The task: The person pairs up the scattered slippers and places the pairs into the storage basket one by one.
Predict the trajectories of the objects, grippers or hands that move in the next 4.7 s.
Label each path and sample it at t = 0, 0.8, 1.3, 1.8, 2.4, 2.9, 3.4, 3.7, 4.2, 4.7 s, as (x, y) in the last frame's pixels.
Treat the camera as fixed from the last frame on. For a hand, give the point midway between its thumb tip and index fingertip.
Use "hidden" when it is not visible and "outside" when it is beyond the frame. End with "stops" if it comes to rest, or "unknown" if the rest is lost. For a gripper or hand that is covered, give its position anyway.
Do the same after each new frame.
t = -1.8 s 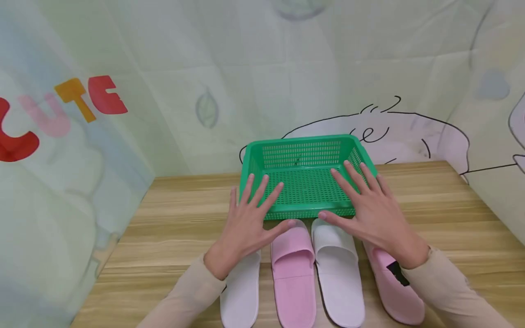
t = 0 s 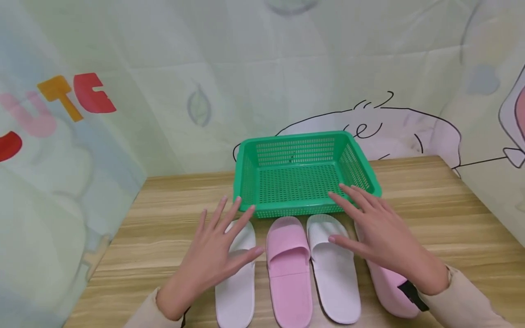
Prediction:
left hand: (248, 227) (246, 254) (244, 257) (244, 260) (236, 261) (225, 252) stops
right hand: (319, 215) (319, 230) (315, 246) (315, 249) stops

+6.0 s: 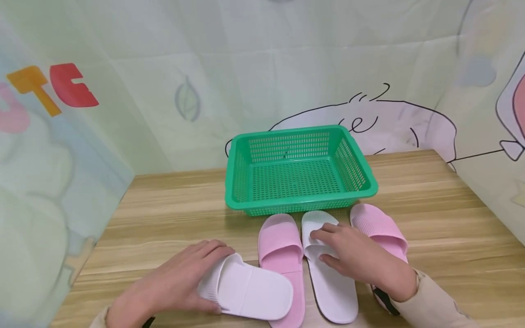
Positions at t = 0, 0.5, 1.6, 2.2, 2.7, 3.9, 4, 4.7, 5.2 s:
white slipper: (329, 270) (329, 270) (329, 270) (329, 270) (330, 266) (326, 266) (325, 265) (322, 264) (323, 258)
left hand: (222, 279) (227, 286) stops
right hand: (304, 247) (304, 245) (313, 242) (321, 240) (318, 237) (323, 235) (323, 235) (318, 254) (327, 247)

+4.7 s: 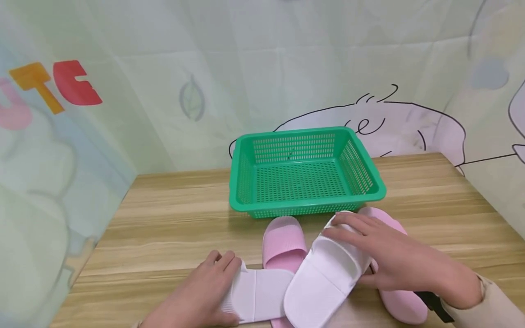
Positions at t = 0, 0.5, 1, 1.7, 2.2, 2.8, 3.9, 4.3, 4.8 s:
white slipper: (245, 294) (245, 295) (244, 295) (247, 292) (251, 270) (255, 254) (263, 247) (260, 249) (267, 248)
white slipper: (330, 269) (331, 263) (334, 262) (342, 253) (351, 244) (348, 235) (341, 230) (335, 232) (333, 234)
left hand: (229, 293) (230, 292) (231, 286) (226, 285) (228, 265) (231, 247) (250, 236) (257, 238) (263, 238)
right hand: (325, 258) (334, 251) (339, 250) (345, 244) (356, 237) (356, 229) (349, 223) (341, 224) (337, 226)

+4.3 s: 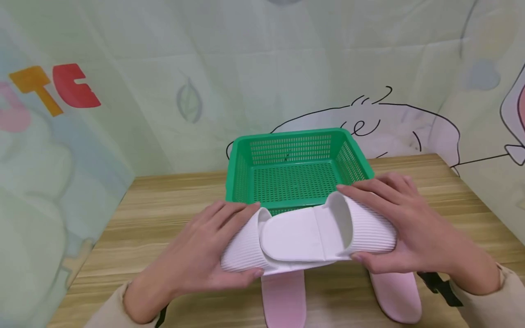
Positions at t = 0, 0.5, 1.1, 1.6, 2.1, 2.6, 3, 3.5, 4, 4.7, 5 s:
white slipper: (255, 248) (261, 247) (276, 248) (283, 248) (285, 248) (289, 248) (293, 249) (295, 248) (301, 243) (330, 213) (327, 184)
white slipper: (328, 231) (326, 233) (321, 238) (318, 239) (314, 240) (311, 240) (312, 241) (314, 240) (330, 236) (358, 204) (355, 176)
left hand: (252, 237) (258, 237) (272, 240) (280, 241) (281, 240) (287, 240) (291, 241) (294, 241) (270, 231) (249, 235) (243, 233)
right hand: (335, 223) (331, 225) (322, 231) (319, 233) (312, 235) (308, 241) (302, 241) (305, 243) (319, 237) (350, 208) (347, 180)

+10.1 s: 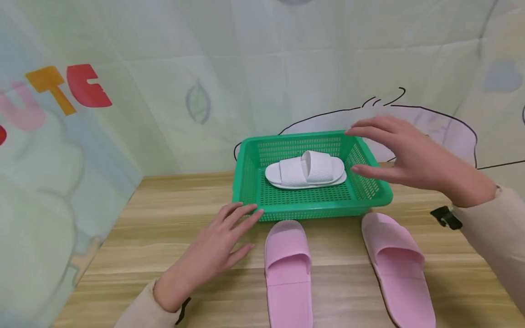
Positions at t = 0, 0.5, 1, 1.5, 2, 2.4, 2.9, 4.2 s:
left hand: (249, 227) (248, 228) (248, 228) (262, 244) (275, 246) (276, 247) (275, 246) (264, 265)
right hand: (340, 156) (362, 201) (355, 220) stops

